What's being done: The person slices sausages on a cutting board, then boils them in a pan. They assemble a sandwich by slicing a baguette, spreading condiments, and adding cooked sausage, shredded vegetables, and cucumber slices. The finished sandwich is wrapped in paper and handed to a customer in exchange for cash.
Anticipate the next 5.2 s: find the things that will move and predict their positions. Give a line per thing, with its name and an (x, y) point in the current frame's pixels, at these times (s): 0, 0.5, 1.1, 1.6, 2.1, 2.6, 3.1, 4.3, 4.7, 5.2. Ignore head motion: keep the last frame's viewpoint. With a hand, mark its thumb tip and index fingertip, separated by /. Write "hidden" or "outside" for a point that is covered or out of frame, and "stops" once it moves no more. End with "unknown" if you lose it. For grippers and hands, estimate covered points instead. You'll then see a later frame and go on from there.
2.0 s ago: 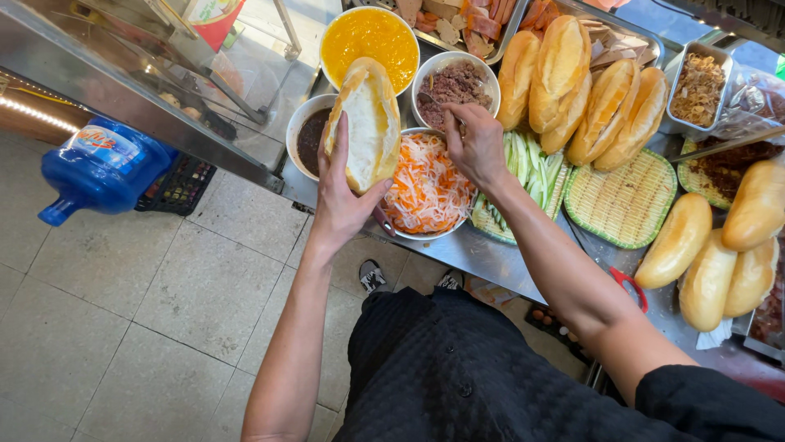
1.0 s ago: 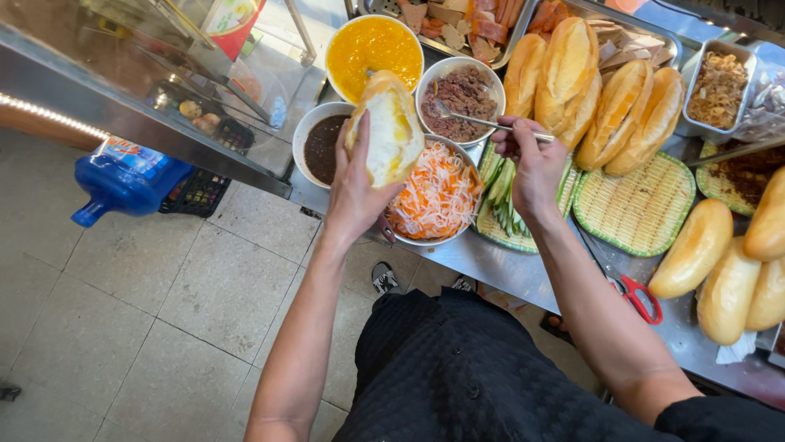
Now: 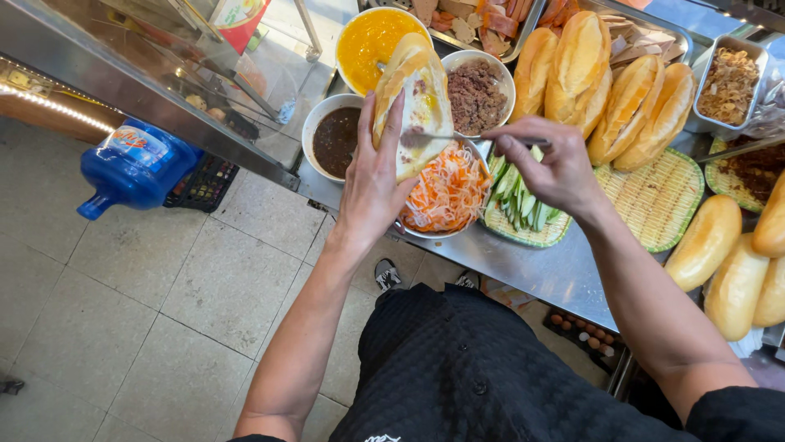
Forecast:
split baguette sandwich: (415, 108) (409, 105) (392, 114) (400, 117) (404, 89) (412, 82) (389, 101) outside (749, 303) (580, 206)
metal pâté spoon: (464, 138) (443, 131) (464, 116) (480, 105) (479, 109) (485, 135) (509, 109) (489, 155) stops
left hand: (417, 180)/(393, 92) (416, 174)/(384, 86) (408, 174)/(364, 94) (414, 177)/(374, 89) (409, 162)/(377, 68) (410, 159)/(397, 87) (401, 174)/(364, 88) (761, 378)/outside (720, 343)/(727, 269) (578, 254)/(554, 192)
right hand: (501, 136)/(488, 130) (467, 157)/(457, 136) (472, 124)/(471, 122) (516, 113)/(502, 107) (526, 142)/(515, 130) (527, 136)/(511, 136) (545, 120)/(535, 116) outside (778, 328)/outside outside

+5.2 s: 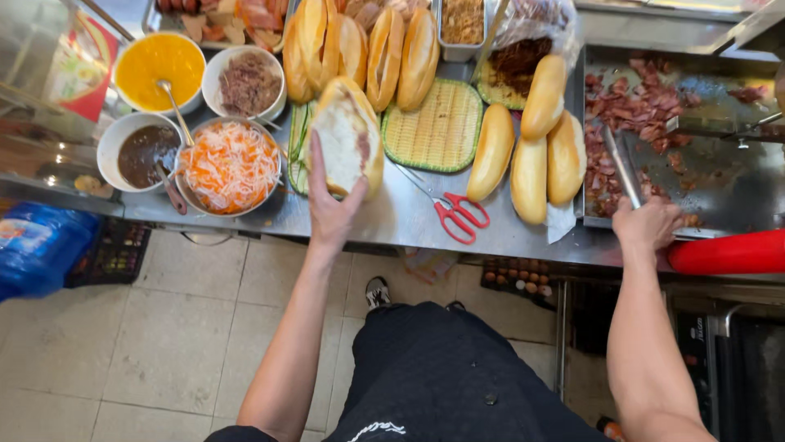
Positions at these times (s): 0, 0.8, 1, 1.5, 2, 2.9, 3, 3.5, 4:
split baguette sandwich: (343, 139) (297, 163) (311, 162) (307, 156) (333, 137) (512, 147) (522, 151) (566, 153) (576, 147)
metal tongs: (623, 168) (371, 156) (383, 149) (352, 122) (412, 126) (655, 210) (665, 209) (669, 185) (705, 180)
left hand: (364, 182)/(314, 134) (324, 202)/(262, 160) (337, 200)/(279, 157) (331, 190)/(269, 151) (361, 178)/(302, 126) (511, 200)/(486, 124) (524, 203)/(499, 127) (570, 202)/(538, 130) (574, 193)/(556, 121)
right hand: (621, 197)/(650, 191) (412, 169)/(417, 155) (430, 168)/(431, 157) (385, 143)/(388, 134) (444, 161)/(444, 153) (615, 242)/(634, 239) (620, 235)/(636, 231) (609, 213)/(622, 200) (637, 211)/(654, 196)

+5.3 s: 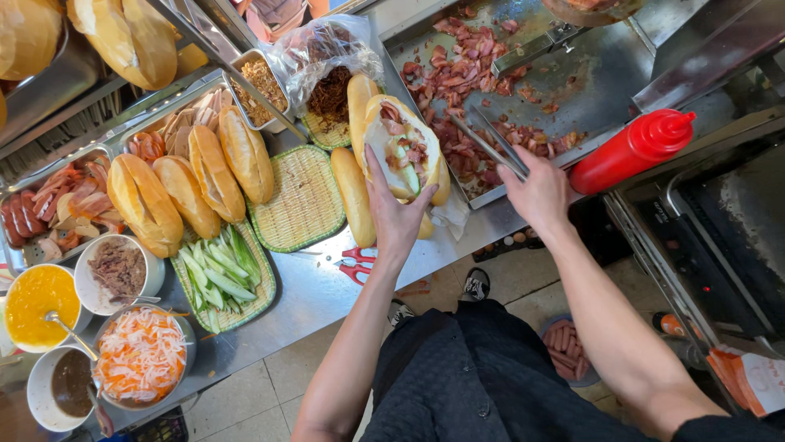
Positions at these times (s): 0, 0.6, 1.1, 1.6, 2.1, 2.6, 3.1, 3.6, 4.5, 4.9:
split baguette sandwich: (404, 150) (430, 132) (419, 139) (415, 154) (435, 155) (431, 161) (443, 167) (307, 191) outside outside
metal tongs: (491, 144) (486, 174) (484, 188) (540, 150) (557, 149) (534, 156) (497, 194) (408, 181) (160, 366) (159, 356)
left hand: (436, 188)/(363, 144) (458, 175)/(389, 129) (453, 193)/(383, 136) (448, 202)/(375, 151) (464, 201)/(397, 146) (459, 208)/(394, 152) (465, 220)/(403, 155) (364, 236)/(262, 203) outside outside
right hand: (501, 170)/(512, 145) (511, 205)/(516, 177) (504, 217)/(512, 186) (549, 173)/(562, 151) (569, 177)/(573, 159) (551, 183)/(559, 162) (518, 228)/(526, 202) (435, 222)/(439, 184) (191, 363)/(174, 349) (190, 361)/(175, 340)

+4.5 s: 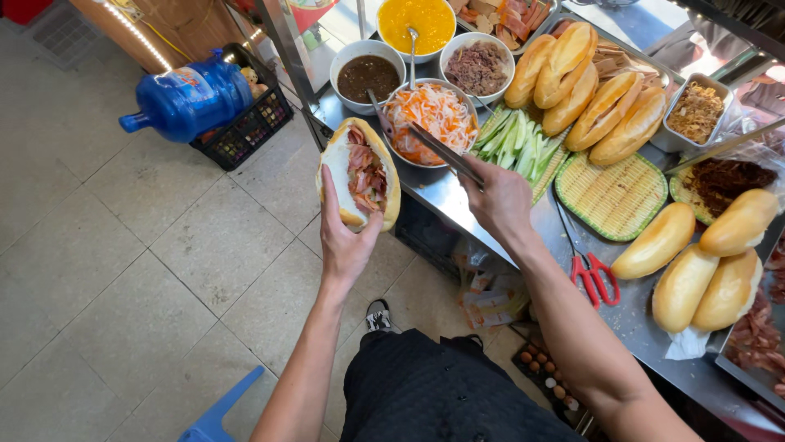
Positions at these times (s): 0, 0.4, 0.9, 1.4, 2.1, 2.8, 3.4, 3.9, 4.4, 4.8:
split baguette sandwich: (359, 174) (363, 144) (432, 107) (508, 132) (538, 142) (366, 126) (441, 98) (476, 115) (339, 120) (336, 134)
metal tongs: (446, 153) (470, 152) (550, 137) (555, 174) (596, 169) (479, 141) (499, 128) (609, 208) (597, 212) (597, 212)
sauce ladle with brown handle: (379, 113) (379, 113) (379, 113) (379, 113) (379, 113) (379, 113) (379, 113) (379, 113) (379, 113) (393, 87)
left hand: (377, 212)/(321, 164) (380, 187)/(328, 133) (449, 158)/(402, 87) (515, 191)/(474, 111) (540, 201)/(502, 120) (397, 173)/(327, 117) (463, 154)/(406, 79) (489, 170)/(440, 97) (335, 156)/(302, 117) (322, 169)/(304, 129)
right hand: (462, 179)/(465, 158) (481, 181)/(492, 159) (561, 176)/(577, 148) (562, 218)/(581, 192) (601, 221)/(622, 193) (493, 166)/(498, 147) (521, 163)/(534, 140) (599, 241)/(615, 235) (510, 205)/(528, 184) (411, 95)/(414, 92)

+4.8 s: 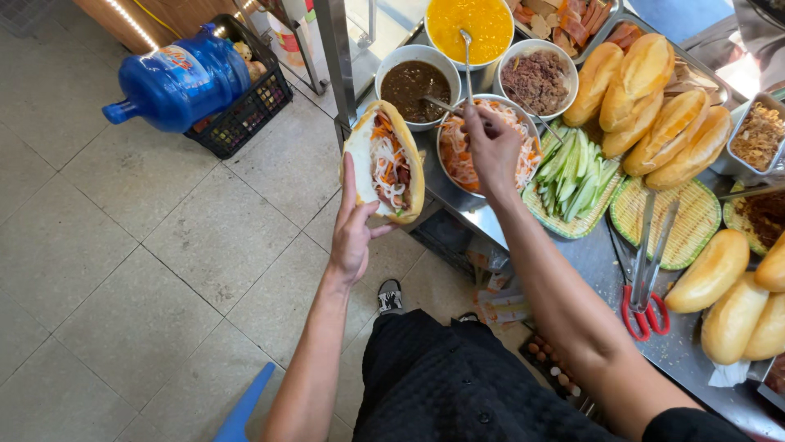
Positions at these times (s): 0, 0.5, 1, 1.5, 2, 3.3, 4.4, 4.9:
split baguette sandwich: (385, 162) (384, 147) (416, 97) (445, 110) (442, 100) (660, 283) outside outside
sauce ladle with brown handle: (451, 109) (469, 84) (531, 84) (551, 94) (558, 117) (443, 141) stops
left hand: (372, 204)/(346, 154) (369, 185)/(352, 137) (403, 131)/(382, 84) (425, 137)/(407, 81) (422, 134)/(402, 78) (637, 300)/(623, 239) outside outside
right hand: (464, 112)/(464, 106) (516, 95)/(512, 90) (617, 109)/(602, 106) (649, 141)/(634, 133) (633, 189)/(630, 172) (677, 328)/(661, 290) outside outside

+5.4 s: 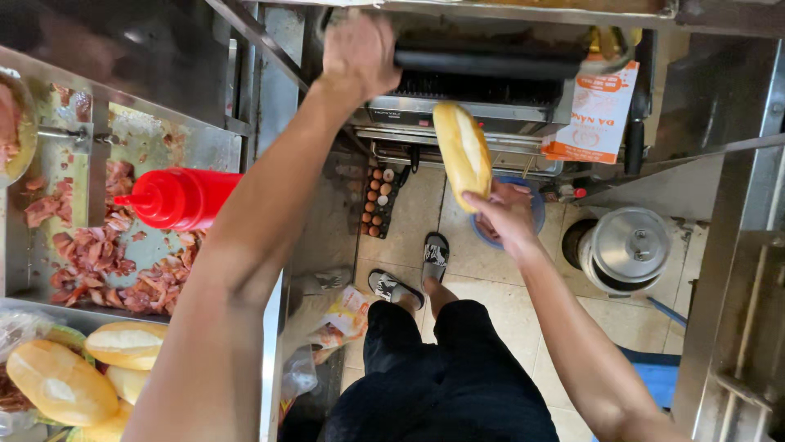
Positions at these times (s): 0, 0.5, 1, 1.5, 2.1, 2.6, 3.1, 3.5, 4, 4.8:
split baguette sandwich: (462, 155) (442, 61) hidden hidden hidden hidden hidden hidden hidden hidden
sandwich press lid: (478, 43) (472, 49) (466, 55) (426, 77) stops
right hand: (461, 193)/(468, 172) (431, 53)/(443, 58) (427, 162)/(428, 165) (239, 394)/(234, 373) outside outside outside outside outside/(123, 435) (401, 252)/(391, 236)

